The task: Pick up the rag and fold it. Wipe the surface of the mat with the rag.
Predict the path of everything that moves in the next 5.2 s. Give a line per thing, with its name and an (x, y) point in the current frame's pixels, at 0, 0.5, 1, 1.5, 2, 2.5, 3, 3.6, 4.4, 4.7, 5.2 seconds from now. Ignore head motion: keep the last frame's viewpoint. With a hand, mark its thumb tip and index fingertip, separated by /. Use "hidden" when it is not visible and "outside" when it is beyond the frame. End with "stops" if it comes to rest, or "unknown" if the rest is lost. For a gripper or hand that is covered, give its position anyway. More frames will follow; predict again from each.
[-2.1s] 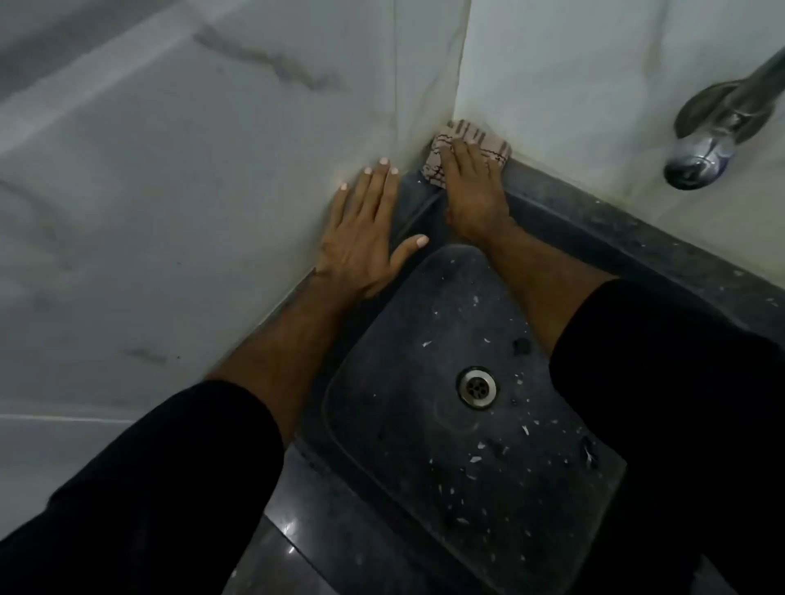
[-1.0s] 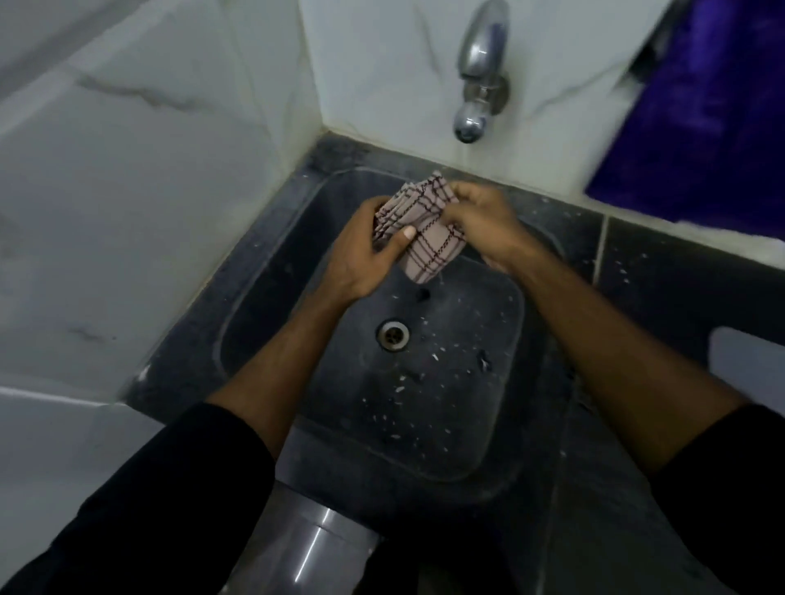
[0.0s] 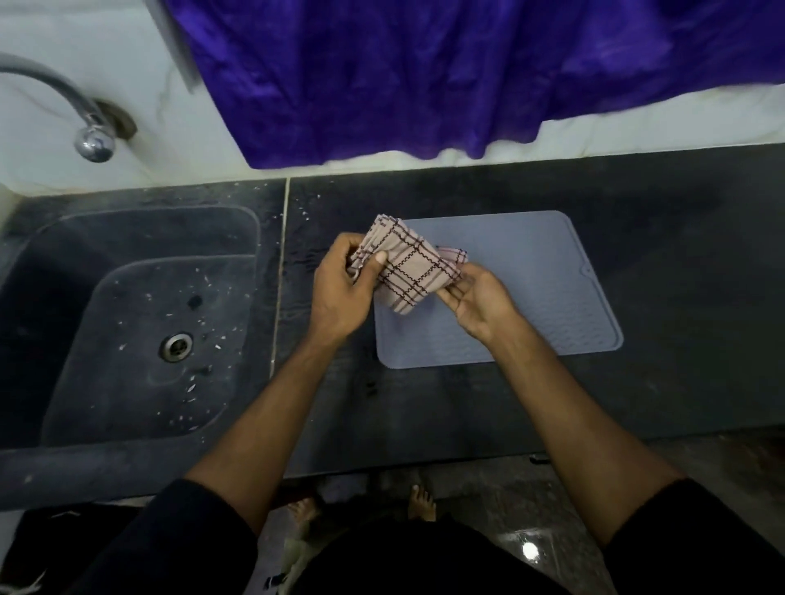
beige checkered rag: (407, 263) (419, 267) (444, 287) (485, 283) (493, 270) (512, 287) (556, 215) (557, 218) (562, 219) (537, 219) (532, 222)
left hand: (381, 253)/(376, 249) (419, 218)/(410, 218) (440, 259)/(443, 242) (454, 263)/(445, 252) (477, 248)/(475, 245) (485, 264)/(489, 273) (494, 322)/(479, 252) stops
right hand: (448, 265)/(435, 255) (440, 270)/(429, 272) (450, 274)/(440, 273) (493, 267)/(479, 258) (533, 233)/(494, 254) (514, 276)/(500, 271) (557, 211)/(555, 204) (543, 225)/(539, 212) (551, 229)/(549, 218) (525, 237)/(520, 223) (525, 227)/(523, 215)

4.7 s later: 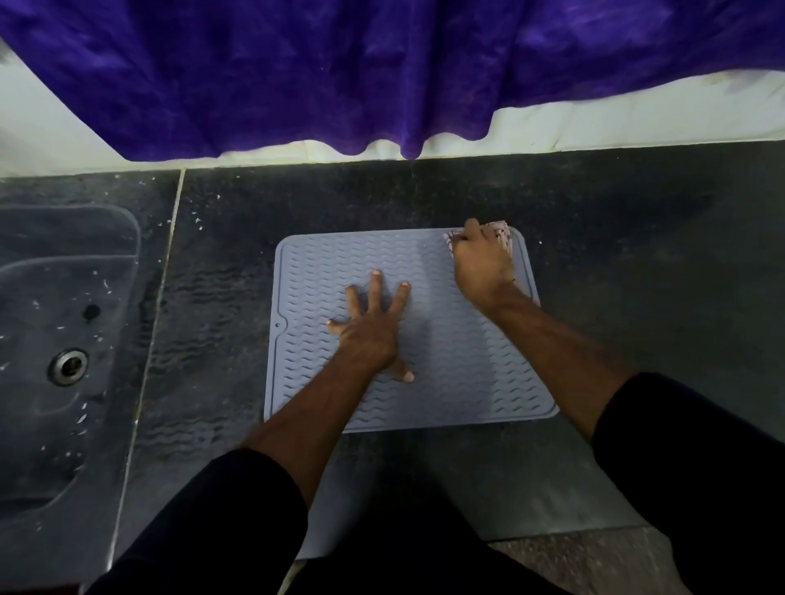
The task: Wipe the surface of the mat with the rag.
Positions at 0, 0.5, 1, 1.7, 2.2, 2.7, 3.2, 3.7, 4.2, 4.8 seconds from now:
beige checkered rag: (481, 240) (474, 243) (460, 239) (446, 236) (417, 236) (391, 246) (396, 239) (384, 233) (341, 254) (333, 245)
left hand: (408, 379)/(405, 283) (407, 379)/(405, 283) (408, 381)/(405, 284) (399, 367)/(391, 278) (377, 358)/(364, 271) (377, 358)/(361, 271) (377, 359)/(361, 272) (368, 355)/(344, 277) (347, 363)/(335, 280) (346, 364)/(331, 278)
right hand: (464, 262)/(461, 243) (465, 251)/(464, 233) (444, 256)/(443, 231) (437, 257)/(432, 226) (408, 255)/(400, 226) (377, 271)/(366, 245) (384, 260)/(375, 234) (379, 248)/(372, 223) (327, 273)/(316, 243) (322, 266)/(313, 239)

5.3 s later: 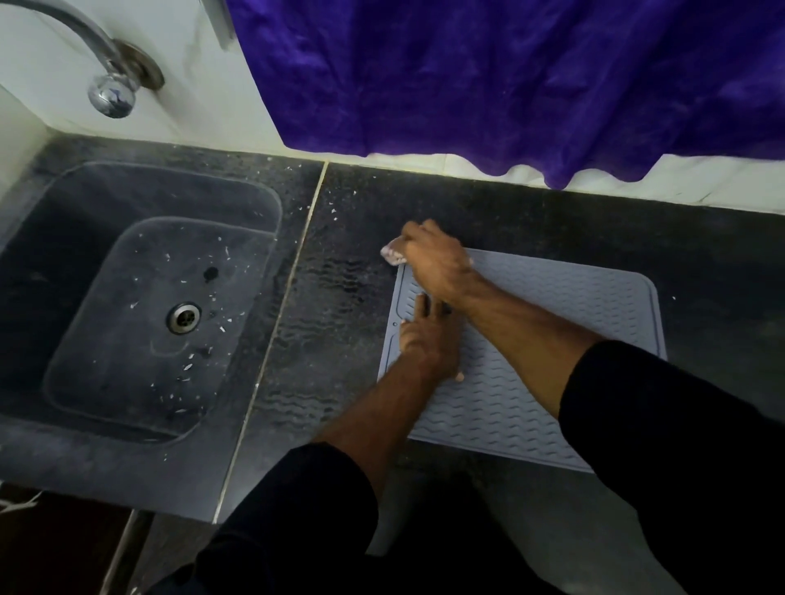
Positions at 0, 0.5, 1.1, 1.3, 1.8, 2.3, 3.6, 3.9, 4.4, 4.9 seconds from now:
beige checkered rag: (418, 253) (424, 263) (437, 265) (432, 278) (442, 272) (420, 300) (458, 296) (479, 299) (508, 302) (499, 304)
left hand: (457, 377)/(448, 296) (459, 377)/(449, 299) (461, 377)/(449, 293) (459, 373)/(444, 301) (447, 383)/(443, 325) (440, 384)/(438, 333) (442, 388)/(436, 320) stops
right hand: (413, 268)/(400, 244) (413, 275)/(408, 259) (425, 280)/(418, 255) (412, 291)/(413, 272) (435, 285)/(433, 265) (399, 302)/(410, 289) (447, 308)/(445, 286) (471, 306)/(462, 284) (498, 314)/(493, 287) (490, 309)/(483, 286)

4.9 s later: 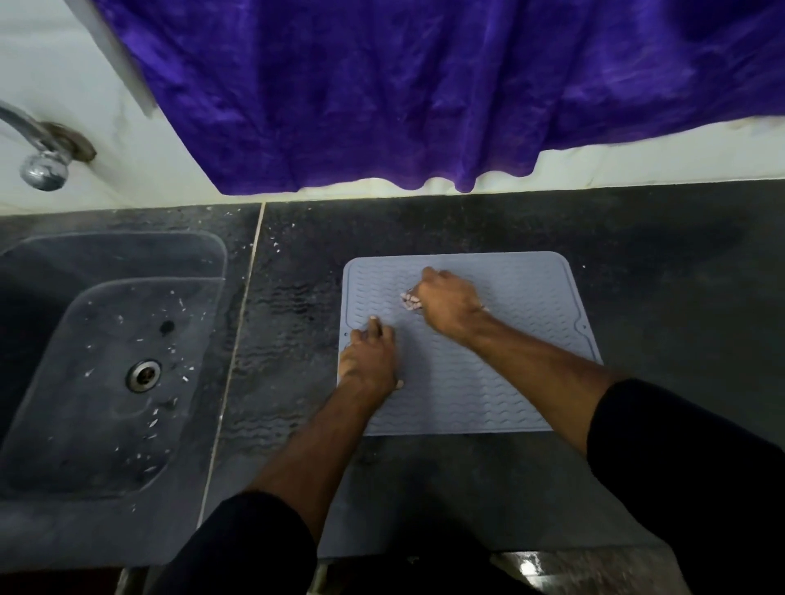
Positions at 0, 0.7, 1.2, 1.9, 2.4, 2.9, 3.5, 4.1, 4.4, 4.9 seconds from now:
beige checkered rag: (435, 298) (420, 283) (457, 284) (482, 287) (496, 292) (523, 288) (545, 269) (535, 289) (560, 293) (571, 284)
left hand: (398, 382)/(382, 322) (397, 382)/(384, 321) (398, 384)/(383, 324) (397, 383)/(383, 323) (451, 360)/(436, 296) (458, 378)/(456, 316) stops
right hand: (428, 303)/(419, 285) (412, 296)/(400, 270) (445, 290)/(438, 274) (466, 301)/(463, 277) (485, 310)/(478, 285) (512, 297)/(502, 278) (532, 278)/(525, 258) (516, 299)/(511, 280) (545, 294)/(543, 276) (558, 296)/(551, 278)

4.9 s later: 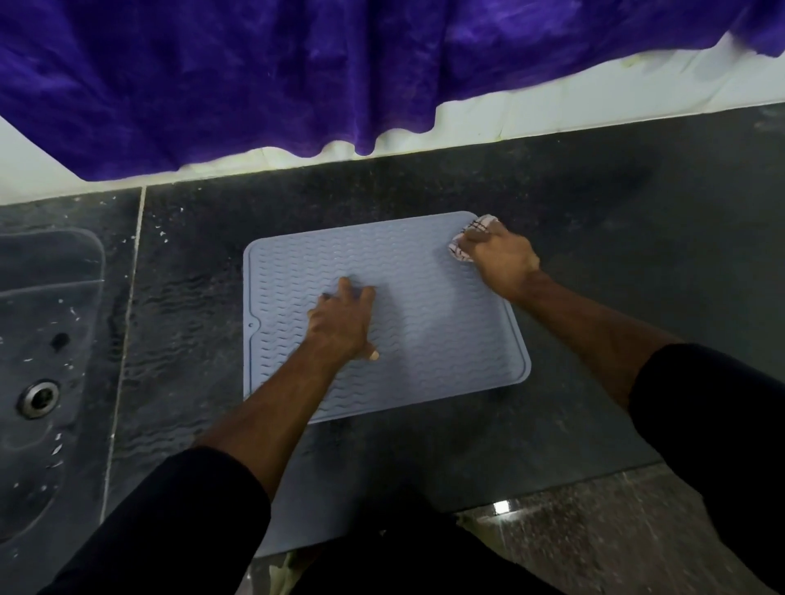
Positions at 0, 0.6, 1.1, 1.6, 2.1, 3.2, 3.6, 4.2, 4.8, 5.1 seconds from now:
beige checkered rag: (481, 243) (488, 234) (480, 255) (473, 264) (465, 266) (400, 265) (392, 262) (356, 284) (347, 277) (280, 293)
left hand: (372, 357)/(368, 288) (373, 356)/(368, 288) (374, 357)/(368, 288) (373, 356)/(367, 288) (373, 356)/(367, 289) (349, 363)/(332, 304) (331, 370)/(314, 313) (329, 371)/(314, 314) (322, 369)/(313, 320) (321, 369)/(311, 324)
right hand: (468, 257)/(462, 239) (465, 248)/(467, 228) (458, 274)/(457, 249) (460, 276)/(448, 259) (452, 281)/(443, 261) (393, 275)/(383, 256) (382, 276)/(377, 257) (341, 298)/(332, 277) (334, 286)/(328, 267) (267, 311)/(262, 292)

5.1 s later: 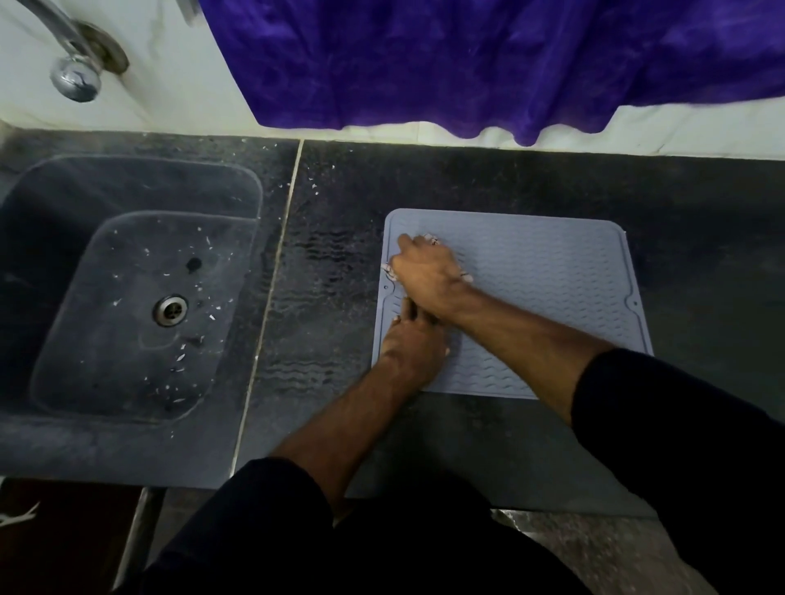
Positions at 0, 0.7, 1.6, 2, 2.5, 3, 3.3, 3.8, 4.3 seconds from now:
beige checkered rag: (422, 264) (420, 253) (414, 281) (417, 290) (477, 297) (537, 305) (573, 305) (568, 314) (608, 325)
right hand: (408, 277)/(404, 259) (413, 266)/(401, 251) (390, 290)/(396, 281) (392, 302)/(398, 290) (457, 315)/(449, 292) (512, 320)/(504, 293) (553, 313)/(550, 288) (546, 330)/(542, 300) (587, 335)/(583, 308)

